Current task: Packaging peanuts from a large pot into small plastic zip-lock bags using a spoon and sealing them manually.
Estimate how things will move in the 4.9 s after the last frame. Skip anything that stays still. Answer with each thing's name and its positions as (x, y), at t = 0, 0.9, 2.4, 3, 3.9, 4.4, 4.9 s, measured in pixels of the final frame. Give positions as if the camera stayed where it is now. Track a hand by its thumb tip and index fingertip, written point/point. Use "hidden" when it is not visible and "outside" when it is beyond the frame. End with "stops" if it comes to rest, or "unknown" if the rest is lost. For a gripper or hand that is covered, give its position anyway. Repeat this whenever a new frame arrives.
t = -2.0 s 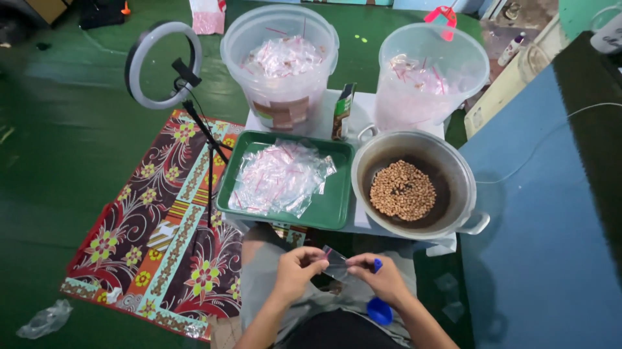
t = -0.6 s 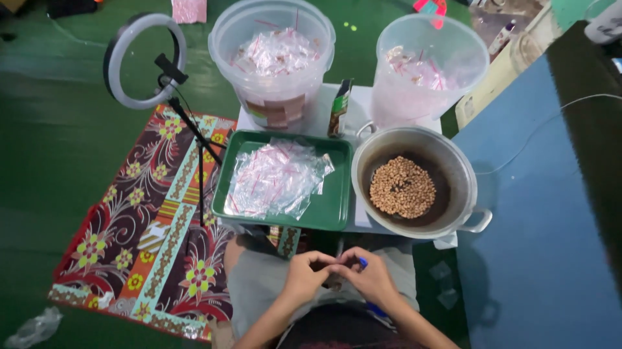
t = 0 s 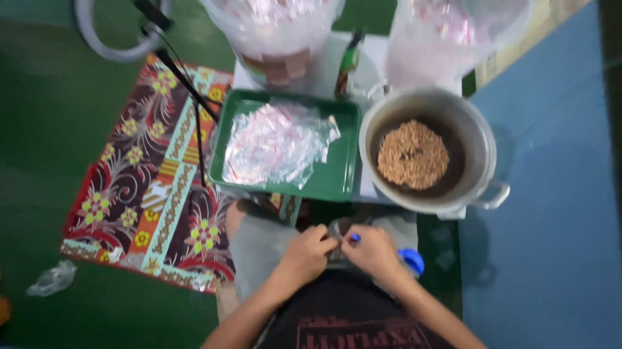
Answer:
blue plastic spoon: (397, 254) (442, 170) (440, 176) (389, 178) (390, 244) (390, 251) (390, 254)
small clear zip-lock bag: (335, 236) (324, 223) (327, 214) (316, 174) (345, 231) (336, 239) (335, 244)
left hand: (325, 249)/(332, 246) (319, 228)/(318, 223) (324, 219)/(321, 216) (320, 178)/(312, 173) (337, 235)/(330, 231) (329, 242)/(334, 232) (332, 247)/(330, 245)
right hand: (346, 244)/(350, 243) (455, 190)/(457, 182) (464, 196)/(458, 190) (425, 209)/(416, 197) (355, 236)/(364, 208) (342, 242)/(343, 242) (340, 249)/(345, 254)

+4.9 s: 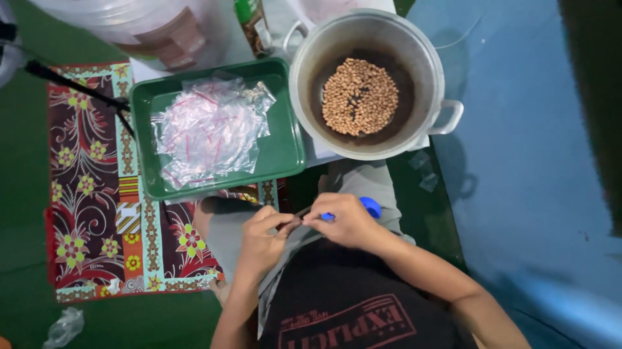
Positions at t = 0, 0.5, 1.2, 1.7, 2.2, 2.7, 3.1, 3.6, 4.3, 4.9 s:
blue plastic spoon: (358, 210) (440, 110) (387, 210) (406, 216) (373, 212) (338, 216) (342, 193) (340, 194) (373, 201) (393, 177)
small clear zip-lock bag: (300, 218) (547, 67) hidden hidden hidden hidden hidden hidden hidden hidden
small clear zip-lock bag: hidden hidden hidden hidden (204, 123) (294, 194) (304, 199) (315, 204) (313, 194) (299, 205)
left hand: (299, 222)/(296, 220) (290, 219)/(289, 210) (268, 210)/(265, 205) (228, 109)/(213, 92) (204, 120)/(200, 116) (284, 206)/(282, 191) (290, 207)/(294, 194) (313, 212)/(311, 210) (304, 210)/(307, 198) (292, 220)/(290, 211)
right hand: (306, 222)/(312, 225) (567, 124)/(549, 65) (325, 225)/(327, 209) (339, 224)/(345, 208) (319, 218)/(319, 205) (310, 199)/(307, 195) (324, 201)/(320, 193) (313, 211)/(317, 203) (326, 204)/(329, 203) (506, 151)/(438, 144)

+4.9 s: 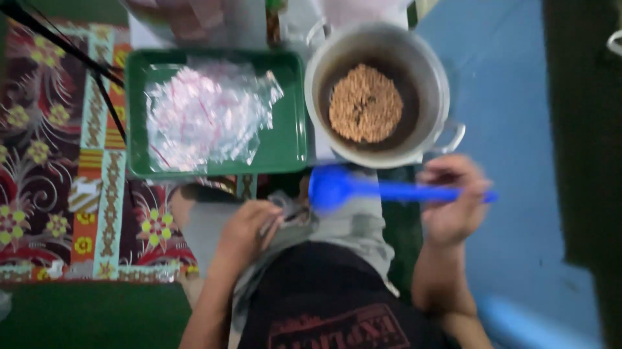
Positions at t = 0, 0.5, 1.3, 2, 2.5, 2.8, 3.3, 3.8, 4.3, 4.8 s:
blue plastic spoon: (389, 191) (371, 131) (373, 137) (375, 136) (367, 138) (374, 137) (390, 130) (388, 132) (312, 146) (351, 194)
small clear zip-lock bag: (287, 207) (280, 196) (285, 190) (284, 190) (281, 192) (280, 192) (270, 187) (246, 169) (248, 145) (247, 157)
left hand: (277, 221)/(277, 211) (279, 211)/(276, 203) (279, 204)/(278, 196) (278, 204)/(277, 198) (277, 204)/(275, 199) (277, 205)/(275, 200) (266, 200)/(265, 196) (249, 186)/(243, 183) (255, 152)/(237, 142) (253, 163)/(248, 164)
right hand: (499, 183)/(434, 166) (385, 149)/(382, 139) (395, 153)/(388, 149) (396, 151)/(389, 144) (383, 155)/(379, 148) (402, 150)/(391, 145) (411, 147)/(403, 140) (425, 150)/(412, 142) (346, 175)/(340, 159) (403, 227)/(367, 207)

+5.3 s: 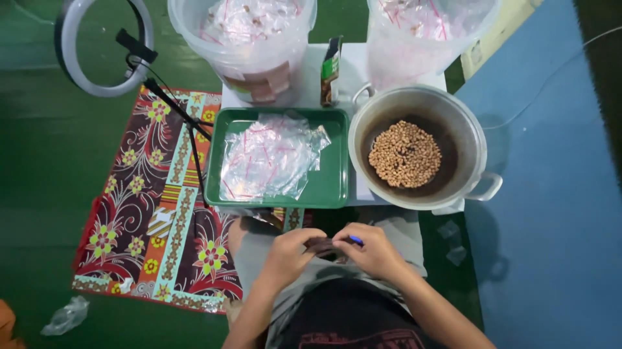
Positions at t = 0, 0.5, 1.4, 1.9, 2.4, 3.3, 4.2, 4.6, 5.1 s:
blue plastic spoon: (358, 241) (382, 246) (417, 268) (409, 275) (382, 268) (415, 231) (405, 262) (409, 255) (403, 259)
green and brown almond pouch: (330, 73) (330, 73) (330, 73) (326, 81) (317, 180) (346, 223) (347, 230) stops
left hand: (321, 246)/(324, 237) (325, 248)/(325, 246) (301, 74)/(301, 57) (319, 82)/(313, 77) (294, 194)/(276, 204) (319, 249)/(321, 237) (338, 274)/(334, 256) (338, 271)/(339, 246) (312, 264)/(310, 241)
right hand: (336, 244)/(335, 244) (336, 249)/(333, 246) (368, 250)/(368, 242) (356, 262)/(356, 254) (346, 261)/(362, 200) (383, 228)/(392, 203) (397, 209)/(387, 212) (396, 219)/(389, 205) (401, 205)/(391, 217)

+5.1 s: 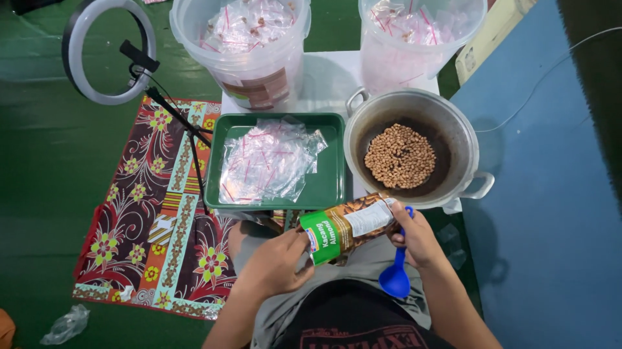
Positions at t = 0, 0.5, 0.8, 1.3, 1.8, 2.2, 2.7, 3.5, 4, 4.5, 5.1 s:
blue plastic spoon: (399, 258) (400, 261) (400, 261) (398, 260) (402, 258) (398, 262) (391, 276) (417, 282) (400, 241) (419, 267) (378, 262)
small clear zip-lock bag: hidden hidden hidden hidden hidden hidden hidden (314, 138) (323, 136) (306, 135) (328, 236)
green and brown almond pouch: (348, 228) (348, 231) (350, 233) (365, 228) (369, 229) (372, 228) (326, 229) (329, 83) (319, 88) stops
left hand: (309, 262)/(307, 239) (304, 253)/(305, 242) (305, 253)/(306, 246) (311, 229)/(301, 223) (344, 333)/(334, 345) (333, 298)/(315, 267) (294, 215)/(300, 217) (308, 75)/(307, 68) (314, 143)/(313, 133) (310, 140)/(307, 140) (326, 247)/(325, 244)
right hand: (397, 205)/(388, 216) (396, 206)/(386, 218) (397, 206)/(386, 219) (411, 199)/(398, 218) (421, 203)/(401, 221) (413, 209)/(394, 218) (372, 225)/(353, 224) (381, 257)/(381, 251) (386, 239)/(384, 244) (382, 244)/(382, 243) (345, 245)/(340, 232)

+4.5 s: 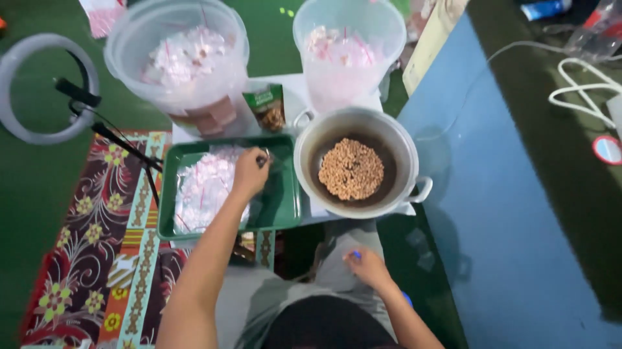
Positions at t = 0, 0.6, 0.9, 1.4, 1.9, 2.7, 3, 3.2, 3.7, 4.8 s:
blue plastic spoon: (384, 281) (339, 280) (335, 277) (347, 264) (330, 257) (347, 272) (398, 188) (384, 179) (359, 190) (368, 200)
small clear zip-lock bag: (264, 158) (289, 258) (294, 264) (301, 269) (299, 272) (277, 269) (258, 259) (264, 262) (267, 260) (270, 259)
left hand: (269, 163)/(265, 162) (288, 269)/(287, 266) (297, 279)/(289, 260) (295, 271)/(296, 269) (296, 275)/(297, 275) (273, 278)/(274, 272) (259, 271)/(259, 261) (264, 270)/(266, 265) (267, 264)/(267, 262) (270, 263)/(270, 262)
right hand: (347, 260)/(348, 260) (306, 265)/(301, 253) (305, 255)/(303, 254) (312, 264)/(319, 255) (313, 267)/(316, 270) (353, 243)/(337, 247) (444, 200)/(432, 192) (398, 196)/(399, 186) (375, 205)/(371, 197) (385, 211)/(382, 206)

